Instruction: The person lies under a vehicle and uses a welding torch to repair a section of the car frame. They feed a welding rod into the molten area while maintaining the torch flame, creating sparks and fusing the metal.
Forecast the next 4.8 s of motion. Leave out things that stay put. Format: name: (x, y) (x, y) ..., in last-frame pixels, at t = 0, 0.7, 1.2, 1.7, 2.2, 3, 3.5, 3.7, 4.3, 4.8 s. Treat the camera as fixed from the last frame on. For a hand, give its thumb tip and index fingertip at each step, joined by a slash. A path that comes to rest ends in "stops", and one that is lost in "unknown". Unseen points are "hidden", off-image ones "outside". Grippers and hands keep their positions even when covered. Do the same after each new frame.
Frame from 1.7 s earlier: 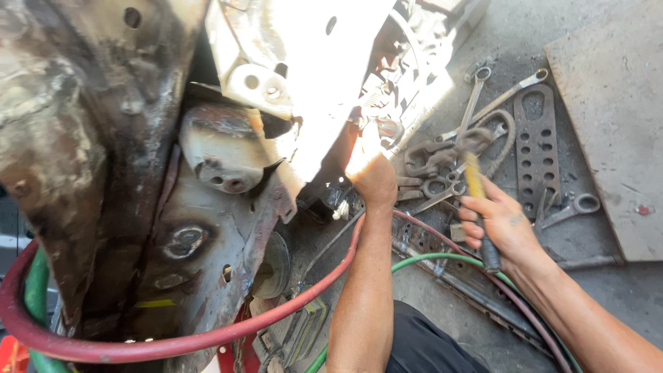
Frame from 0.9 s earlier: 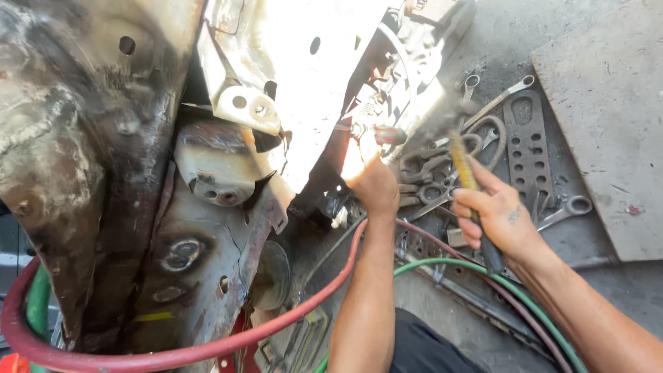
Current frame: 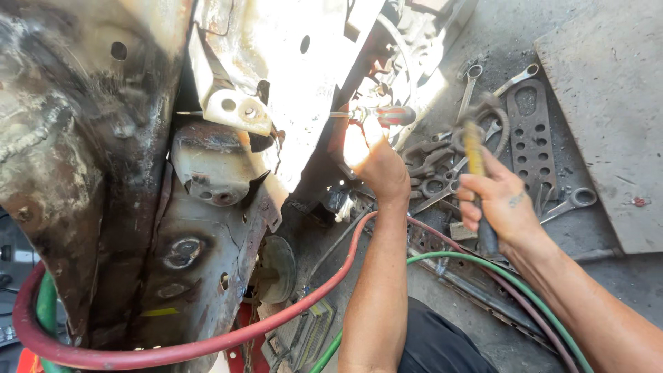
yellow-handled hammer: (477, 174) (485, 169) (626, 320) outside outside (163, 303) (163, 314) (157, 311) (123, 313) (139, 314)
long screwdriver with black and red handle: (365, 115) (368, 119) (494, 217) outside outside outside stops
left hand: (366, 119)/(361, 105) (377, 123)/(381, 109) (565, 306)/(558, 284) outside outside (129, 317)/(127, 294) (141, 364)/(164, 327) (143, 347)/(168, 314) (109, 336)/(128, 321) (125, 341)/(132, 329)
right hand: (463, 184)/(462, 145) (470, 180)/(468, 134) (581, 315)/(582, 300) unknown

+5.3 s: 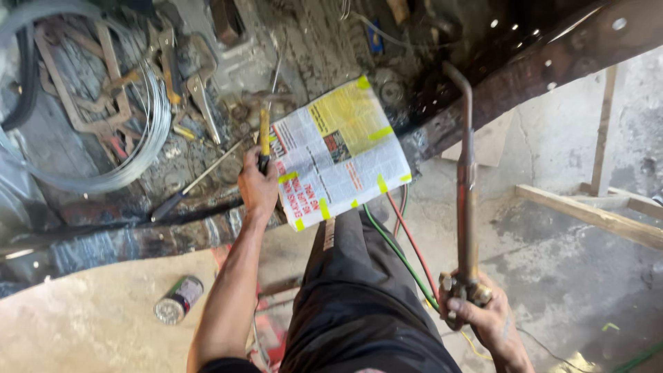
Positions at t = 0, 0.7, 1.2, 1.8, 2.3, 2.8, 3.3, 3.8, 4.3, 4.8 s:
yellow-handled hammer: (264, 140) (377, 9) hidden hidden hidden hidden hidden hidden hidden hidden
brass welding torch with red and green hoses: (467, 197) (461, 232) (438, 238) (421, 243) (382, 260) (336, 264) (249, 271) (290, 244) (256, 281) (284, 263)
left hand: (275, 154)/(263, 139) (389, 5)/outside (273, 117)/(269, 99) (320, 238)/(321, 232) (281, 301)/(284, 298) (242, 291)/(246, 286) (193, 316)/(201, 309) (125, 239)/(133, 227) (218, 276)/(226, 275) (281, 276)/(279, 272)
right hand: (450, 297)/(448, 277) (422, 319)/(422, 308) (412, 320)/(413, 313) (428, 318)/(428, 303) (415, 320)/(415, 301) (383, 322)/(386, 307) (302, 317)/(309, 309) (337, 297)/(343, 290) (316, 303)/(324, 289) (313, 279)/(322, 273)

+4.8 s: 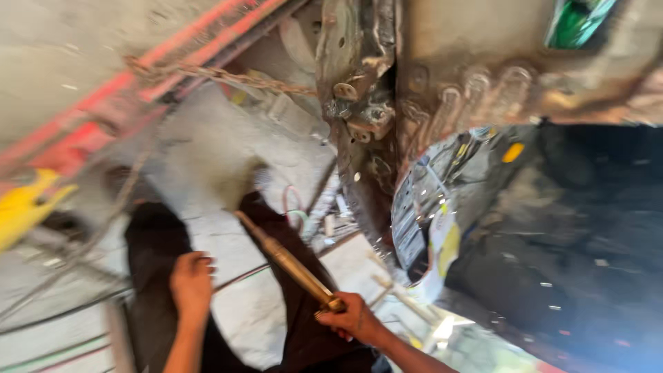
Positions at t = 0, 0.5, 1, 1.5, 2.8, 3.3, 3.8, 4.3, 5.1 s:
brass welding torch with red and green hoses: (288, 264) (298, 258) (304, 254) (299, 242) outside outside outside outside outside
left hand: (206, 250)/(206, 243) (232, 238)/(229, 236) unknown
right hand: (320, 316)/(325, 314) (335, 301)/(339, 297) (357, 291)/(357, 292) (339, 286)/(344, 284) outside outside outside outside outside

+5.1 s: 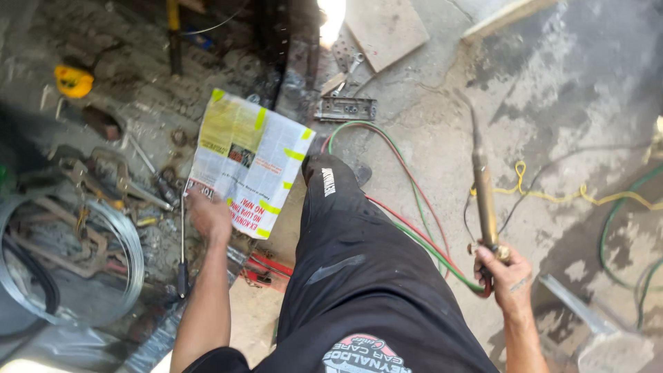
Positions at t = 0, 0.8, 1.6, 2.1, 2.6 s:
brass welding torch with red and green hoses: (484, 186) (661, 188) (603, 274) (581, 281) (509, 272)
left hand: (221, 186)/(205, 177) (355, 208)/(354, 210) (363, 205)/(371, 203) (292, 142)/(298, 126) (293, 124)/(285, 120)
right hand: (481, 249)/(480, 241) (597, 215)/(596, 217) (564, 286)/(563, 286) (541, 293)/(542, 290) (475, 283)/(479, 279)

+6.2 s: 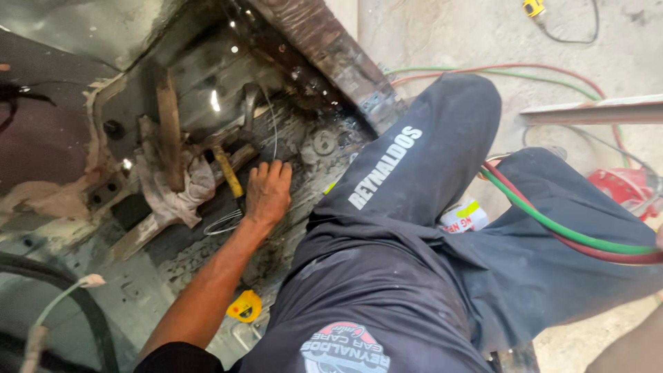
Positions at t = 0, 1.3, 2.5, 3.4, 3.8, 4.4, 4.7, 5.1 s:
brass welding torch with red and green hoses: hidden (453, 122) (465, 155) (425, 191) (418, 188) (419, 189) (444, 180) (449, 184)
blue lighter: hidden (437, 197) hidden (332, 107) (327, 114) (326, 141) (325, 152) (325, 164)
left hand: (287, 178)/(291, 159) (459, 201)/(454, 208) (396, 149)/(411, 145) (314, 96)/(332, 99) (320, 101)/(334, 113) (332, 117)/(341, 128) (346, 162)/(339, 144) (255, 194)/(244, 174)
right hand: (661, 203)/(659, 179) (461, 224)/(479, 173) (507, 249)/(503, 190) (489, 279)/(473, 226) (485, 278)/(465, 225) (488, 279)/(469, 230) (508, 272)/(495, 221) (516, 274)/(505, 225)

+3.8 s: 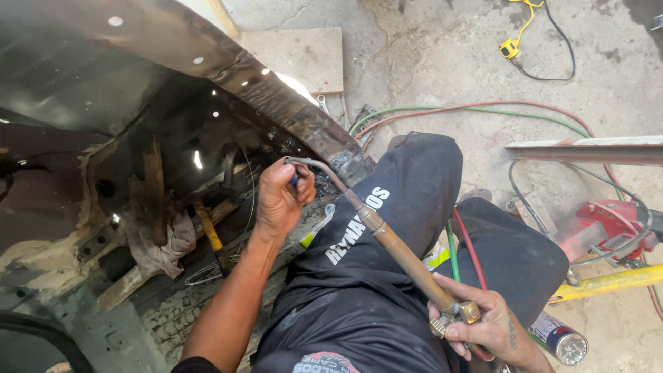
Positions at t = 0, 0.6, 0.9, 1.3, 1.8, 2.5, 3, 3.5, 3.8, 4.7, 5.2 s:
yellow-handled hammer: (212, 236) (212, 236) (212, 236) (212, 236) (212, 236) (212, 236) (212, 236) (190, 246) (180, 231) (182, 242) (182, 242)
brass welding torch with red and green hoses: (388, 238) (393, 236) (417, 228) (423, 231) (436, 225) (445, 240) (463, 219) (461, 214) (402, 211) (273, 184) (290, 216)
blue lighter: (293, 178) (298, 197) (299, 205) (301, 214) (301, 214) (301, 214) (301, 214) (301, 214) (301, 214) (301, 214) hidden
small coil of thin welding wire: (210, 270) (210, 270) (210, 270) (210, 270) (210, 270) (210, 270) (210, 270) (210, 270) (210, 270) (253, 263) (264, 275)
left hand: (287, 166)/(303, 174) (301, 178)/(311, 185) (323, 211)/(315, 194) (236, 243)/(225, 225) (194, 256)/(179, 236) (233, 253)/(229, 243) (234, 266)/(226, 251) (210, 252)/(200, 236) (229, 243)/(221, 229) (254, 211)/(271, 200) (268, 210)/(298, 209)
right hand: (451, 332)/(434, 276) (458, 331)/(441, 278) (478, 323)/(465, 270) (488, 324)/(477, 272) (509, 317)/(503, 314) (533, 336)/(505, 285) (545, 302)/(514, 262) (546, 318)/(522, 267) (500, 298)/(479, 243) (357, 243)/(317, 201) (355, 289)/(327, 248)

